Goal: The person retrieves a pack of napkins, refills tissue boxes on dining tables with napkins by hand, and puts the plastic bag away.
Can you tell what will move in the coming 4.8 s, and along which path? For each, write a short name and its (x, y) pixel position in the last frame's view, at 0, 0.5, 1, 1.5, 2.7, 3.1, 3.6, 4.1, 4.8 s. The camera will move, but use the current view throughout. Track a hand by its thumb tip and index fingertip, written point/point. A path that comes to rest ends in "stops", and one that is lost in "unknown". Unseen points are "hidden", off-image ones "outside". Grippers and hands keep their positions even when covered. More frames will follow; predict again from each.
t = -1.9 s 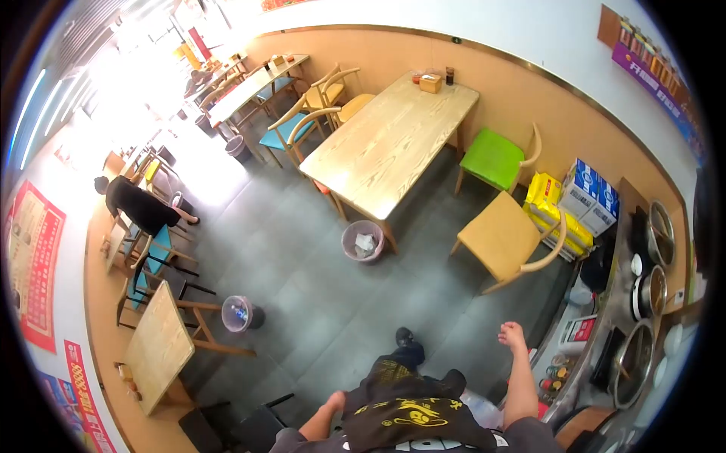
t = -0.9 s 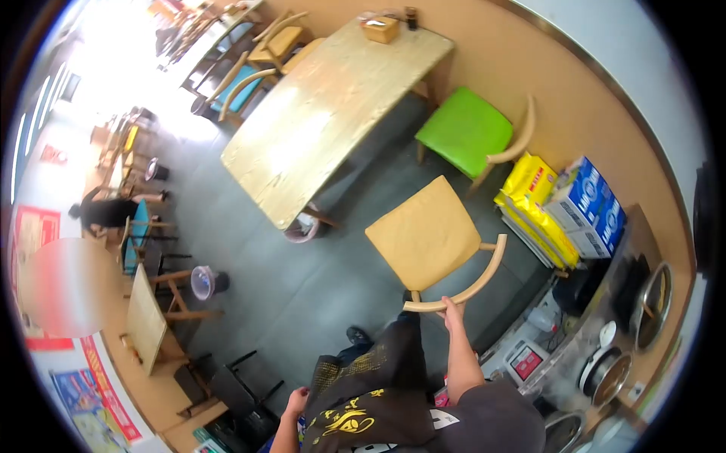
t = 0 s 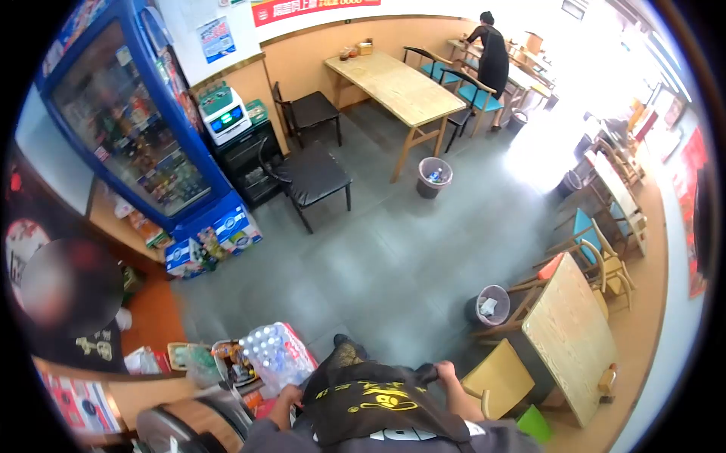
plastic bag of napkins: hidden hidden (111, 193) (100, 191) (102, 193) (163, 174) (294, 291) (455, 392) (483, 326)
left hand: (298, 389)/(298, 393) (266, 355)/(269, 359) (179, 286)/(181, 288) (119, 206)/(113, 209) (113, 187)/(118, 183) (180, 193)/(184, 194) (295, 209)/(301, 209) (412, 374)/(445, 373) (447, 340)/(439, 340)
right hand: (433, 365)/(435, 365) (338, 268)/(342, 268) (260, 213)/(261, 216) (231, 211)/(233, 214) (168, 232)/(179, 228) (171, 206)/(178, 197) (294, 295)/(305, 297) (423, 371)/(435, 379) (521, 314)/(530, 315)

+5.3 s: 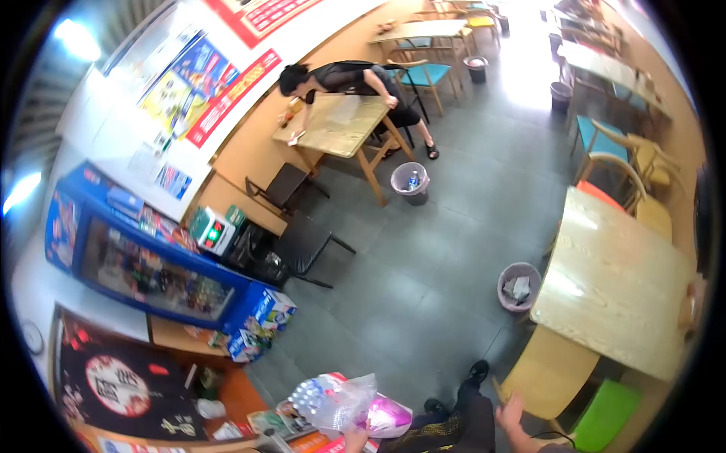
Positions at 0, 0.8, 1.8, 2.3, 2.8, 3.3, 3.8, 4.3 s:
yellow-seated wooden chair: (547, 376) (545, 376) (559, 361) (564, 359) (571, 374) stops
plastic bag of napkins: (363, 412) (388, 437) (430, 438) (430, 440) (421, 430) (517, 434) (610, 311) (602, 282)
left hand: (365, 423)/(362, 420) (383, 446)/(380, 441) (431, 452)/(426, 450) outside/(426, 445) (435, 445)/(436, 439) (550, 448)/(549, 439) (654, 305)/(642, 295) (641, 259)/(636, 258)
right hand: (499, 408)/(514, 390) (511, 429)/(520, 418) (546, 390)/(548, 383) (548, 398)/(552, 385) (572, 442)/(579, 432) unknown

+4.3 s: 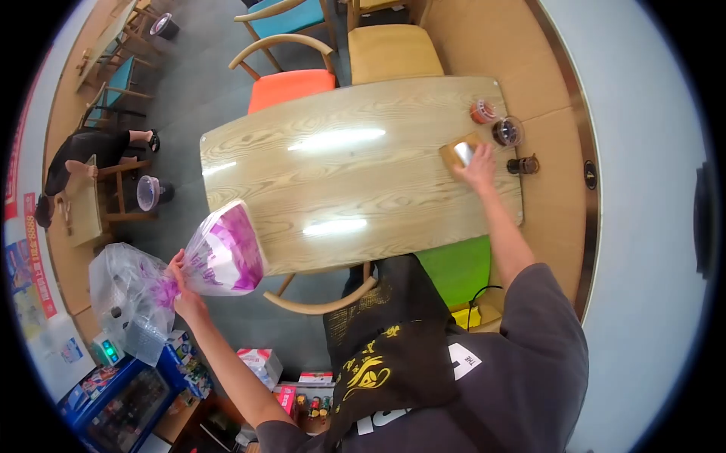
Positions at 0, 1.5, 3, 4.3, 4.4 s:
plastic bag of napkins: (193, 272) (298, 257) stops
wooden tissue box: (463, 155) (381, 200) (387, 200) (389, 193) (388, 194)
left hand: (174, 266)/(181, 256) (318, 343)/(309, 338) (262, 326)/(243, 310) (263, 329)/(265, 337) (262, 330)/(264, 338)
right hand: (457, 166)/(479, 143) (380, 200)/(375, 186) (414, 186)/(416, 172) (407, 197)/(416, 188) (407, 198)/(416, 189)

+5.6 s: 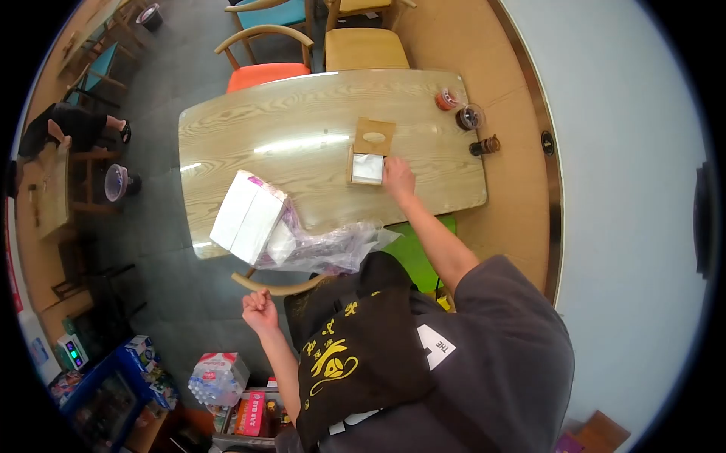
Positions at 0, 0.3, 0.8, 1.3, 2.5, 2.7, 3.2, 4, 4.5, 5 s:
plastic bag of napkins: (280, 232) (280, 232) (280, 232) (263, 235) (296, 245) (295, 242) (287, 241) (287, 233) (286, 231) (277, 228)
stack of white napkins: hidden hidden hidden hidden (283, 260) (282, 262) (282, 248) (310, 254) (396, 268) (354, 275)
left hand: (254, 302)/(253, 308) (262, 304)/(259, 309) (273, 302)/(270, 303) (349, 259)/(331, 241) (361, 290)/(342, 283) (358, 278)/(349, 278) (361, 294)/(357, 298) (345, 275)/(343, 279) (348, 264)/(345, 256) (338, 297)/(329, 266)
right hand: (384, 170)/(385, 162) (368, 166)/(367, 160) (372, 178)/(375, 171) (378, 186)/(380, 183) (387, 272)/(395, 250) (389, 270)/(394, 252) (321, 266)/(305, 258) (320, 258)/(312, 245) (398, 277)/(403, 242) (362, 288)/(362, 256)

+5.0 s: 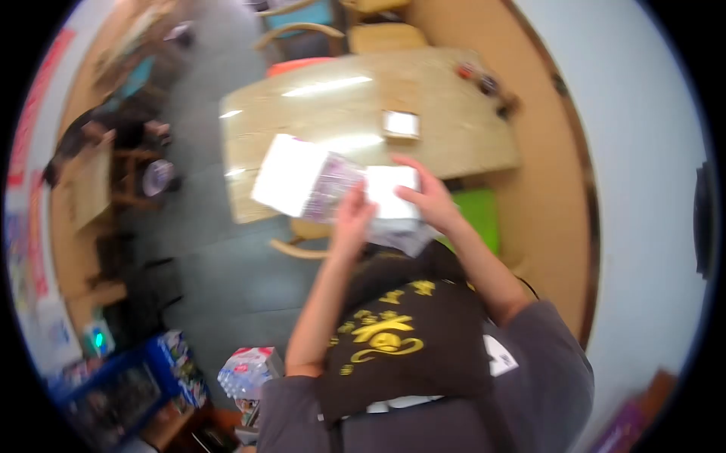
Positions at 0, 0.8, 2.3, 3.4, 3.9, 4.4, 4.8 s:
stack of white napkins: (390, 191) (378, 221) (380, 156) (372, 154) (381, 152) (368, 163) (384, 152)
stack of white napkins: hidden hidden hidden (416, 142) (419, 142) (451, 147) (443, 141)
left hand: (374, 201)/(365, 177) (371, 216)/(370, 203) (380, 146)/(375, 141) (356, 155)/(365, 143) (371, 152)/(377, 146) (362, 148)/(369, 145) (381, 139)/(383, 134)
right hand: (398, 191)/(396, 162) (384, 217)/(380, 201) (388, 147)/(386, 133) (416, 138)/(414, 129) (420, 137)/(419, 130) (455, 145)/(455, 141) (440, 142)/(446, 138)

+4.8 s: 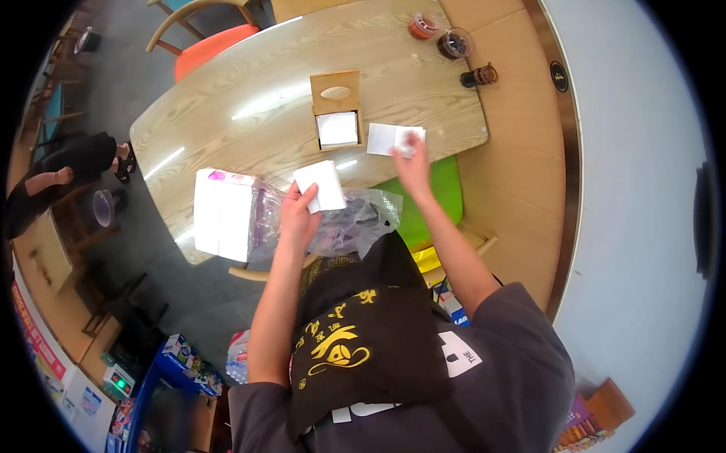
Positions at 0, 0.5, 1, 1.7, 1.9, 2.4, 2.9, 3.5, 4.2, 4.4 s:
wooden tissue box: (338, 128) (338, 128) (338, 128) (338, 128) (338, 128) (338, 128) (338, 129) (328, 122) stops
stack of white napkins: (320, 186) (324, 185) (327, 196) (355, 175) (350, 171) (361, 161) (414, 139) (399, 158) (376, 136) (357, 132)
left hand: (313, 186)/(314, 173) (328, 211)/(316, 194) (318, 205)/(313, 206) (345, 186)/(342, 179) (346, 180)/(342, 174) (331, 175)/(333, 177) (328, 145)/(329, 151) (331, 123)/(321, 118) (323, 128)/(323, 129) (300, 139)/(303, 140)
right hand: (391, 155)/(399, 142) (338, 196)/(331, 184) (335, 198)/(327, 187) (358, 182)/(361, 171) (356, 181)/(356, 172) (380, 162)/(381, 156) (424, 143)/(428, 141) (406, 162)/(417, 162) (389, 138)/(392, 132) (361, 133)/(362, 126)

